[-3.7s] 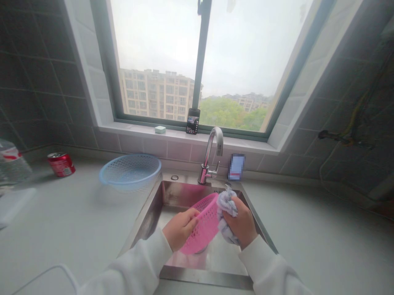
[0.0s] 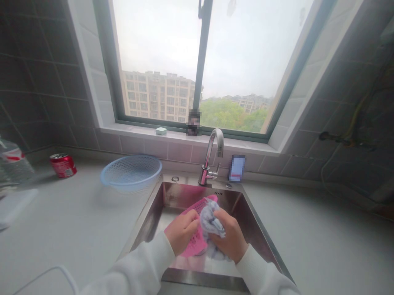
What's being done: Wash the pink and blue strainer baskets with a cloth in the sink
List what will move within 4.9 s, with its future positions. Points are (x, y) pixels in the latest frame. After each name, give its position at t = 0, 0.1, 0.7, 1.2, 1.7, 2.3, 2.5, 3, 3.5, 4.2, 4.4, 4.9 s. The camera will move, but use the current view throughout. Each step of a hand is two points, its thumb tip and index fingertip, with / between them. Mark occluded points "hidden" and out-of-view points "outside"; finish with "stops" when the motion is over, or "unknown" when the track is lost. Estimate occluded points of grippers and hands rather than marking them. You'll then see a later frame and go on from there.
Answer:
gray-white cloth: (212, 224) (223, 217) (215, 222) (227, 216) (210, 227) (225, 216) (226, 215) (213, 221) (220, 217) (229, 214) (227, 214) (206, 229)
right hand: (212, 228)/(211, 222) (219, 216)/(218, 209) (213, 226)/(214, 223) (224, 210)/(223, 204) (210, 229)/(209, 225) (222, 210)/(220, 206) (224, 209)/(222, 206) (212, 223)/(210, 217) (216, 217)/(215, 210) (226, 209)/(226, 202) (225, 212)/(224, 204) (207, 234)/(206, 230)

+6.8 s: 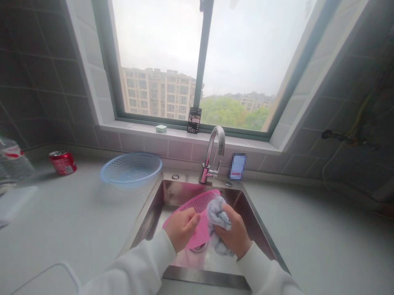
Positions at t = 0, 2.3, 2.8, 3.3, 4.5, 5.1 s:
pink strainer basket: (196, 219) (188, 219) (202, 229) (205, 227) (196, 223) (195, 232)
gray-white cloth: (219, 220) (224, 205) (226, 215) (229, 214) (210, 223) (215, 220)
left hand: (199, 213)/(191, 226) (224, 227)/(230, 220) (199, 222)/(200, 228) (199, 225)/(201, 231) (199, 216)/(200, 225) (197, 213)/(196, 225)
right hand: (214, 223)/(214, 217) (222, 216)/(216, 207) (225, 215)/(220, 201) (224, 213)/(222, 208) (211, 228)/(209, 222) (213, 219)/(211, 216)

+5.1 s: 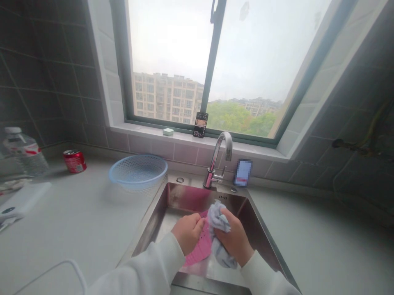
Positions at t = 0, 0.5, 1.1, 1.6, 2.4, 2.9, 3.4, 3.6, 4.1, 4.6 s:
pink strainer basket: (199, 238) (203, 234) (207, 231) (202, 235) (199, 241) (201, 235) (202, 231) (199, 236) (204, 233) (206, 231)
gray-white cloth: (220, 227) (227, 224) (233, 220) (224, 224) (218, 227) (220, 225) (224, 224) (219, 228) (229, 224) (232, 223)
left hand: (201, 218)/(200, 231) (202, 218)/(198, 231) (204, 220)/(203, 229) (202, 214)/(195, 227) (205, 219)/(196, 229) (207, 220)/(200, 229) (202, 224)/(200, 228) (200, 222)/(198, 227) (205, 222)/(199, 228) (207, 225)/(200, 229)
right hand: (218, 226)/(216, 222) (223, 221)/(222, 217) (230, 213)/(230, 209) (221, 221)/(220, 216) (217, 226)/(216, 220) (217, 225)/(217, 219) (219, 226)/(219, 221) (218, 227)/(217, 222) (223, 219)/(222, 215) (227, 215)/(226, 211)

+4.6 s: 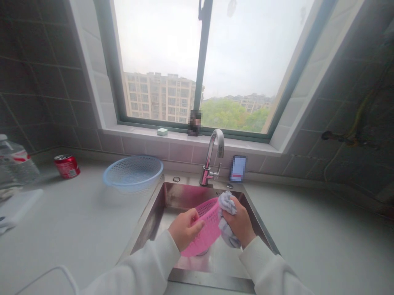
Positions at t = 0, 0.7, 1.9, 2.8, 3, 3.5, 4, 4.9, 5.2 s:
pink strainer basket: (203, 227) (197, 236) (201, 229) (203, 226) (203, 229) (196, 234) (198, 231) (203, 229) (202, 230)
gray-white cloth: (228, 217) (215, 223) (224, 219) (228, 215) (228, 215) (209, 232) (217, 222) (229, 215) (225, 218)
left hand: (203, 221)/(197, 226) (197, 220)/(197, 225) (199, 217)/(196, 226) (201, 216)/(196, 226) (202, 217)/(206, 221) (197, 215)/(195, 225) (200, 215)/(195, 224) (201, 217)/(204, 222) (196, 219)/(198, 226)
right hand: (223, 210)/(222, 206) (212, 225)/(212, 221) (217, 217)/(218, 213) (224, 210)/(224, 205) (226, 210)/(226, 207) (211, 232)/(209, 227) (214, 222)/(214, 217) (226, 209)/(226, 205) (220, 216)/(220, 212)

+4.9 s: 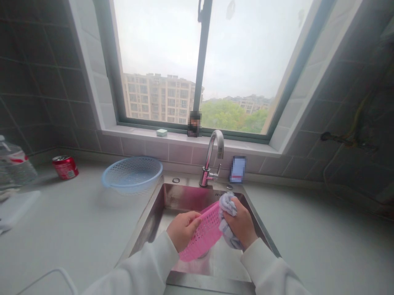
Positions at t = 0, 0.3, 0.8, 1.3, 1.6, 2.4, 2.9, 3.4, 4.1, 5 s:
pink strainer basket: (203, 231) (202, 232) (200, 231) (197, 230) (201, 226) (196, 237) (197, 234) (201, 230) (199, 237) (201, 231)
gray-white cloth: (228, 217) (224, 219) (220, 220) (215, 226) (225, 218) (209, 231) (213, 227) (222, 220) (227, 218) (225, 220)
left hand: (200, 219)/(203, 224) (195, 221)/(197, 228) (198, 217)/(195, 227) (198, 217)/(194, 227) (200, 217)/(191, 226) (197, 218)/(196, 229) (198, 217)/(195, 228) stops
right hand: (226, 210)/(226, 206) (219, 217)/(220, 214) (215, 221)/(216, 216) (213, 225)/(214, 220) (222, 212)/(222, 208) (211, 230)/(210, 225) (212, 226)/(212, 221) (218, 217)/(217, 213) (225, 210)/(225, 209) (220, 214)/(219, 210)

